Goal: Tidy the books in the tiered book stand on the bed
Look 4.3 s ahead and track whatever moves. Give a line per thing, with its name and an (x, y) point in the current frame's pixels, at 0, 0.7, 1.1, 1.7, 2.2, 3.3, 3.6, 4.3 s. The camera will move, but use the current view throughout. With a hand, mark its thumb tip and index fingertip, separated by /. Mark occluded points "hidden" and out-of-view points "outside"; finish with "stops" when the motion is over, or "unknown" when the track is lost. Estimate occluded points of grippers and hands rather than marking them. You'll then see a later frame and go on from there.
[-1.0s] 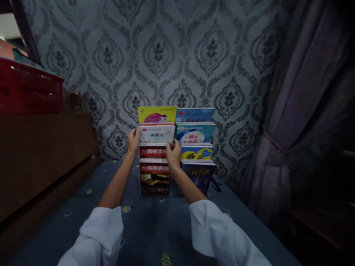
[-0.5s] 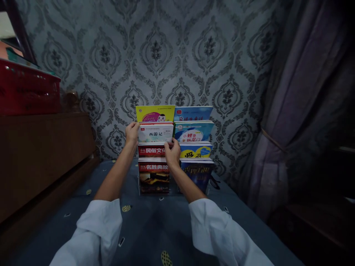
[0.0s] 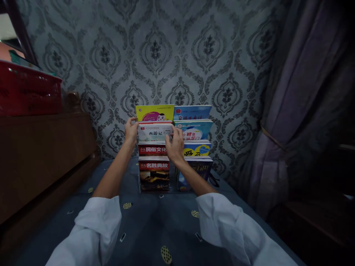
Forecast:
teal carp storybook bundle: (195, 132) (195, 132) (195, 132) (195, 132) (195, 132) (186, 134) (188, 134) (189, 133)
left hand: (138, 123)/(138, 120) (137, 123)/(141, 122) (143, 123)/(144, 122) (152, 127)/(153, 120) (155, 129)/(159, 120) (175, 125)/(175, 123) stops
right hand: (167, 135)/(169, 124) (168, 132)/(167, 120) (169, 134)/(164, 121) (170, 135)/(164, 121) (171, 134)/(164, 121) (190, 130)/(184, 121) (197, 127)/(193, 120) (206, 121)/(209, 121)

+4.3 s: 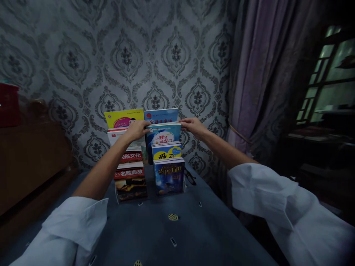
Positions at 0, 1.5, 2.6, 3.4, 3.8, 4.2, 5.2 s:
right hand: (175, 124)/(178, 124) (178, 131)/(178, 127) (179, 122)/(177, 127) (173, 126)/(174, 126) (176, 129)/(177, 128) (179, 135)/(179, 137) (179, 135)/(178, 134)

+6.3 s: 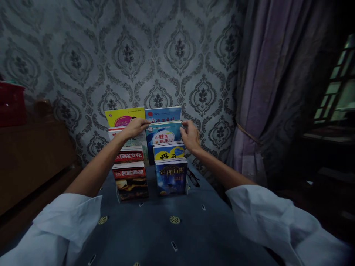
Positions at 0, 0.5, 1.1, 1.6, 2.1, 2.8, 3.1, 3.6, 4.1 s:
left hand: (148, 125)/(152, 125) (147, 125)/(152, 125) (148, 125)/(151, 124) (149, 143)/(150, 136) unknown
right hand: (181, 128)/(180, 124) (179, 128)/(180, 129) (179, 128)/(180, 129) (183, 143)/(180, 141) (181, 144)/(177, 143) (162, 115)/(156, 109) (162, 112)/(156, 111) (162, 112)/(155, 110) (176, 140)/(170, 137)

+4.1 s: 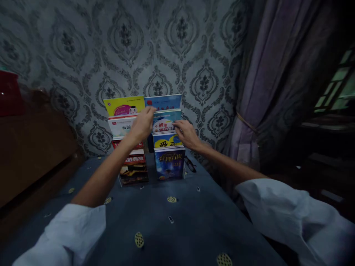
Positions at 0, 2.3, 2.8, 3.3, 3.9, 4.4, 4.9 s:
left hand: (152, 117)/(158, 110) (160, 166)/(156, 154) (160, 161)/(154, 148) (160, 161)/(155, 148) stops

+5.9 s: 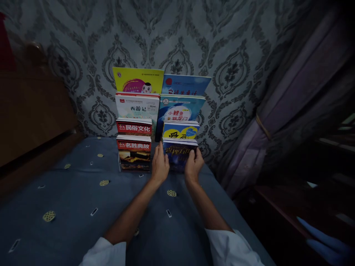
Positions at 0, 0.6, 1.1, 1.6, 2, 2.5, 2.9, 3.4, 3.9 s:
left hand: (166, 155)/(161, 140) (171, 145)/(162, 134) (162, 154)/(163, 147) (125, 192)/(122, 203) (124, 196)/(127, 200) (115, 154)/(115, 141) (122, 147)/(123, 134) stops
right hand: (192, 150)/(191, 144) (197, 135)/(195, 130) (195, 149)/(189, 145) (137, 210)/(151, 222) (133, 216)/(147, 229) (143, 181)/(147, 173) (146, 163)/(156, 155) (145, 164)/(156, 156) (144, 165)/(155, 155)

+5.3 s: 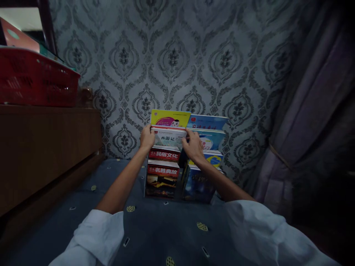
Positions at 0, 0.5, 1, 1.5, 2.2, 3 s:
left hand: (152, 130)/(156, 125) (152, 129)/(155, 126) (150, 129)/(154, 127) (148, 130)/(153, 124) (135, 165)/(137, 168) (124, 198)/(127, 203)
right hand: (183, 138)/(183, 129) (184, 138)/(183, 129) (184, 138)/(183, 129) (185, 138)/(184, 128) (175, 212)/(170, 220) unknown

